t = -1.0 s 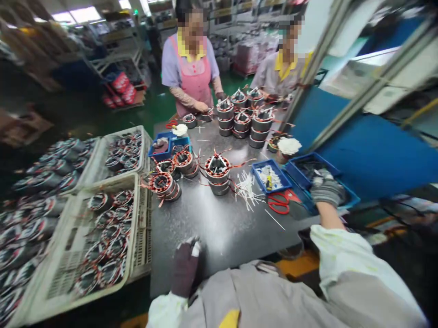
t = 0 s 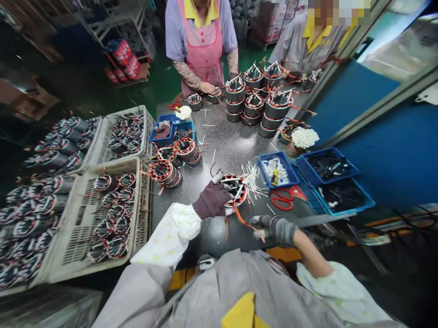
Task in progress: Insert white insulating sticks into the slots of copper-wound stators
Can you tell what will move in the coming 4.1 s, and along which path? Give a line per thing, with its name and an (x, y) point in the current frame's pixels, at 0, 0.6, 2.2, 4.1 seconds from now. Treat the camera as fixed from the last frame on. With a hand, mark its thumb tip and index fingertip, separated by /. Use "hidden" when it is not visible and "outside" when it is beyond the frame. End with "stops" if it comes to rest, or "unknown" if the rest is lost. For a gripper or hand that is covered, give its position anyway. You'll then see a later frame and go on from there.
left hand: (234, 211)/(233, 204) (212, 193)/(207, 186) (216, 187)/(211, 179) (231, 198)/(238, 183)
right hand: (253, 232)/(250, 227) (228, 207)/(233, 207) (307, 186)/(300, 185) (244, 171)/(244, 166)

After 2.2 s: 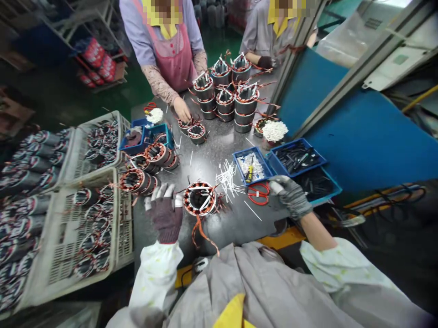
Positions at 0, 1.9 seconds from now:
left hand: (178, 197)/(175, 188) (195, 205)/(195, 191)
right hand: (271, 182)/(267, 182) (219, 171)/(220, 165)

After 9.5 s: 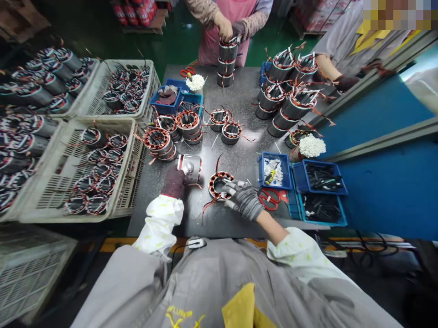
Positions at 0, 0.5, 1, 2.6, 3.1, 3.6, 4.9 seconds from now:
copper-wound stator: (221, 186) (223, 186) (224, 190) (229, 189) (234, 189) (225, 189) (227, 189)
thin black sleeve: hidden hidden hidden hidden (323, 206) (284, 193) (247, 184)
right hand: (226, 201)/(222, 190) (224, 193)/(222, 196) (236, 180)/(238, 172) (264, 198)/(260, 202) (324, 203)/(328, 209) (288, 193)/(284, 193) (246, 187)/(242, 185)

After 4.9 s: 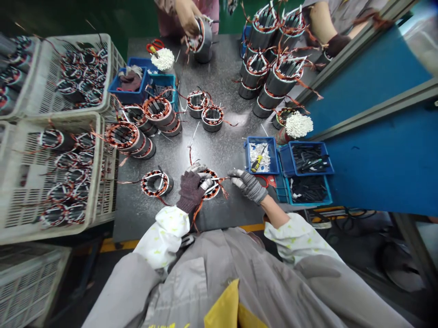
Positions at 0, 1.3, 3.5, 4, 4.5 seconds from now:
thin black sleeve: (230, 176) (223, 180) hidden hidden (217, 175)
left hand: (208, 180)/(208, 177) (209, 179)/(211, 176) (205, 175)/(207, 174) (206, 175)/(206, 175) (215, 197)/(212, 185)

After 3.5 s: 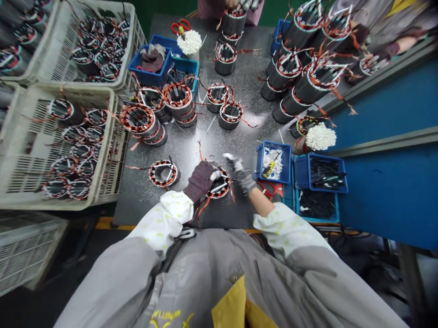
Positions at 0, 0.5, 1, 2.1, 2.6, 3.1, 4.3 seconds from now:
copper-wound stator: (217, 181) (217, 186) (215, 182) (186, 152) stops
left hand: (217, 173)/(218, 173) (217, 173)/(217, 173) (224, 198)/(222, 185) (213, 191)/(216, 183) (208, 183)/(203, 177) (215, 179)/(216, 166) (242, 185)/(241, 186)

